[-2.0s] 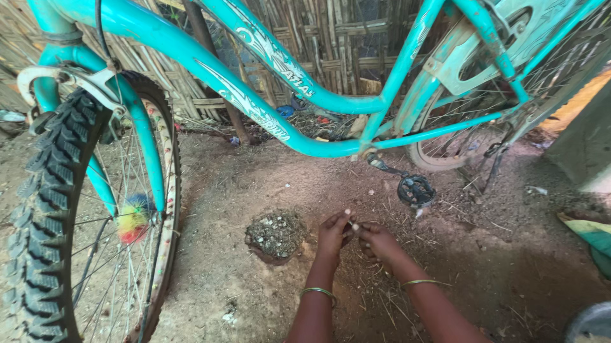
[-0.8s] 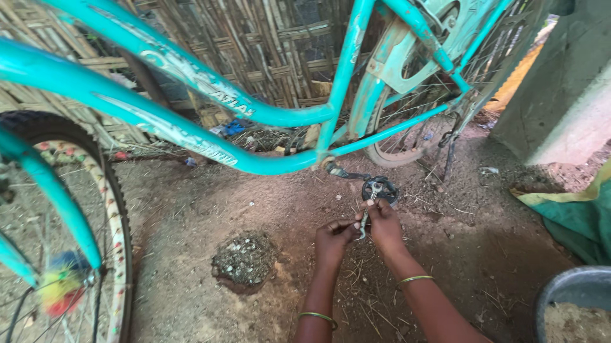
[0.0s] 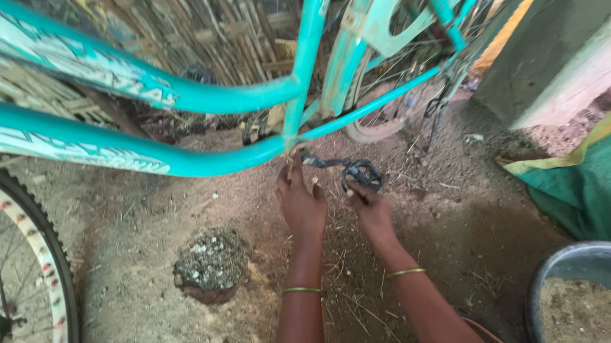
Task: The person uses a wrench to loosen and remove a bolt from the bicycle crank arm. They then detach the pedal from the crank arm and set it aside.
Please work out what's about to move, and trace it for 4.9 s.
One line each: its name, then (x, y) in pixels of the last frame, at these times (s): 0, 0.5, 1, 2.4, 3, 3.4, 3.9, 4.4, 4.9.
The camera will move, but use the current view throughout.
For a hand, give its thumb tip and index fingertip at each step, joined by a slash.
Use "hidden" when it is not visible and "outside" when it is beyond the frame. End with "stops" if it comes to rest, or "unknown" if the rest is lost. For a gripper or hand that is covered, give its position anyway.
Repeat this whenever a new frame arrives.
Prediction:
small steel wrench: (357, 192) (329, 170) (334, 170) (353, 165) (338, 173) (332, 168) (332, 169) (330, 168) (325, 167)
left hand: (317, 187)/(295, 151) (317, 190)/(304, 150) (313, 181)/(306, 150) (317, 187)/(306, 152) (318, 187)/(307, 150) stops
right hand: (351, 200)/(350, 187) (324, 172)/(324, 160) (327, 172)/(323, 158) (383, 150)/(354, 164) (333, 180)/(331, 176) (330, 174)/(328, 168) (329, 172)/(323, 158) (324, 170)/(320, 156) (327, 172)/(317, 150)

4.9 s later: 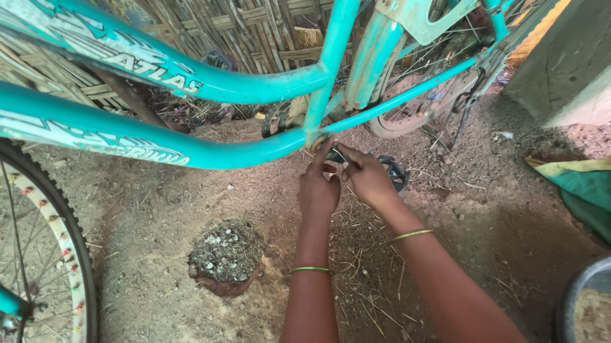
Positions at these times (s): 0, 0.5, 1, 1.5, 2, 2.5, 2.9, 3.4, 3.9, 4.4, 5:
black pedal with crank arm: (388, 172) (388, 172) (388, 172) (388, 172) (388, 172) (388, 172) (388, 172) (388, 172) (388, 172) (388, 172) (316, 221)
left hand: (335, 178)/(329, 137) (339, 182)/(322, 139) (343, 184)/(323, 139) (340, 187)/(322, 138) (340, 186)/(321, 137) (342, 188)/(323, 139) (341, 188)/(322, 140) (343, 188)/(323, 140) (336, 179)/(323, 142) (343, 175)/(330, 161) (333, 191)/(328, 148)
right hand: (348, 166)/(338, 142) (340, 171)/(340, 150) (348, 167)/(343, 163) (350, 171)/(355, 157) (350, 165)/(350, 155) (350, 163)/(345, 148) (353, 172)/(348, 155) (347, 167)/(346, 153) (343, 162)/(337, 153) (328, 166)/(332, 146) (338, 159)/(341, 163)

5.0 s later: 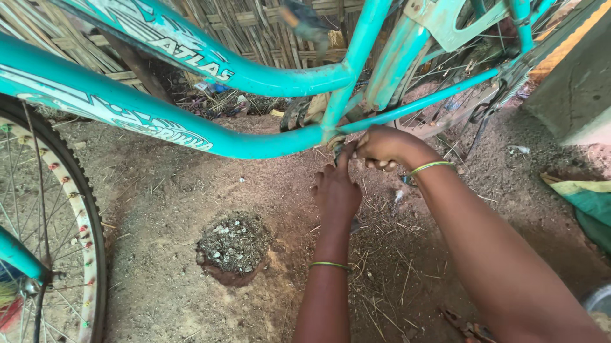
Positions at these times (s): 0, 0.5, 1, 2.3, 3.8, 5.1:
small steel wrench: (357, 152) (354, 156) (349, 162) (364, 167) (347, 164) (366, 160)
black pedal with crank arm: (347, 205) (338, 181) (337, 182) (347, 191) (348, 191) (360, 196)
left hand: (351, 186)/(350, 143) (338, 183)/(318, 164) (331, 189)/(327, 180) (337, 200)/(329, 177) (345, 199)/(331, 176) (352, 202)/(333, 177)
right hand: (358, 155)/(360, 160) (357, 159)/(350, 162) (350, 165)/(351, 161) (364, 174)/(364, 165) (347, 174)/(354, 162) (370, 166)/(368, 155)

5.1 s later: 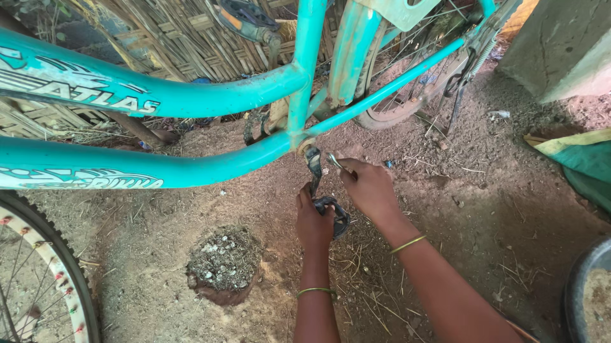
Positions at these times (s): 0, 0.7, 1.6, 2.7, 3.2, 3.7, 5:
small steel wrench: (337, 165) (327, 157) (325, 163) (335, 159) (331, 166) (325, 160) (348, 172)
right hand: (341, 171)/(338, 159) (336, 167)/(337, 167) (330, 184)/(331, 169) (336, 166)/(328, 166) (335, 171)/(335, 166) (330, 166)/(331, 167) (349, 180)/(340, 179)

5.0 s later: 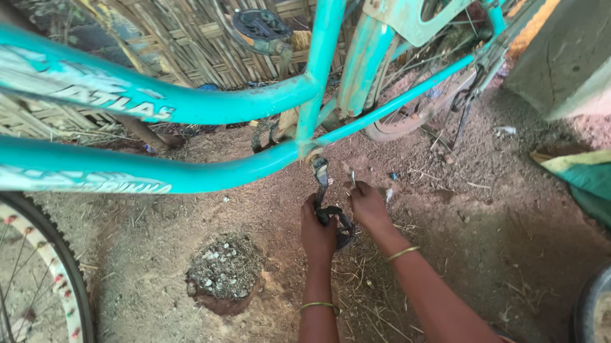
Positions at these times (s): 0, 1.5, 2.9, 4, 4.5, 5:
small steel wrench: (354, 181) (462, 165) (386, 188) (455, 167) (386, 179) (355, 174)
black pedal with crank arm: (333, 221) (404, 140) (338, 211) (390, 159) (350, 204) (350, 203)
left hand: (335, 217)/(314, 195) (399, 122)/(395, 119) (366, 224)/(307, 203) (420, 178)/(376, 154) (376, 219)/(326, 199) (379, 216)/(329, 200)
right hand: (355, 189)/(346, 188) (465, 179)/(448, 160) (388, 193)/(375, 186) (464, 170)/(456, 157) (389, 189)/(392, 161) (367, 185)/(356, 167)

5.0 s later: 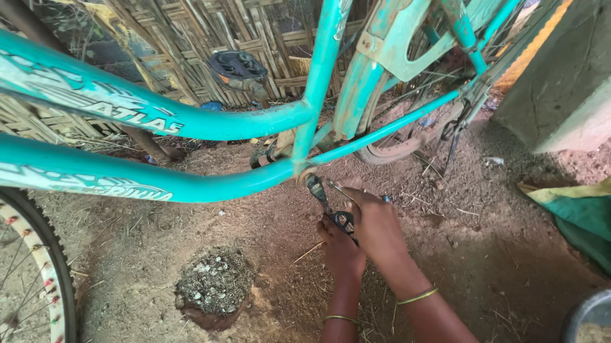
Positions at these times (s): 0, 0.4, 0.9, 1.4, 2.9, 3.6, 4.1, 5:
small steel wrench: (344, 193) (328, 187) (325, 190) (343, 202) (321, 187) (326, 187) (341, 209) (384, 185)
black pedal with crank arm: (340, 221) (334, 220) (324, 220) (332, 227) (325, 219) (327, 225) (337, 225) (337, 225)
left hand: (367, 235)/(319, 217) (365, 234)/(319, 219) (353, 235)/(316, 218) (356, 246)/(312, 221) (358, 234)/(316, 217) (355, 238)/(313, 219) (342, 279)/(332, 266) (319, 226)/(306, 219)
right hand: (355, 205)/(345, 187) (347, 200)/(335, 183) (322, 219)/(330, 183) (348, 208)/(348, 204) (336, 201)/(321, 178) (333, 200)/(337, 202) (344, 226)/(344, 227) (384, 199)/(371, 199)

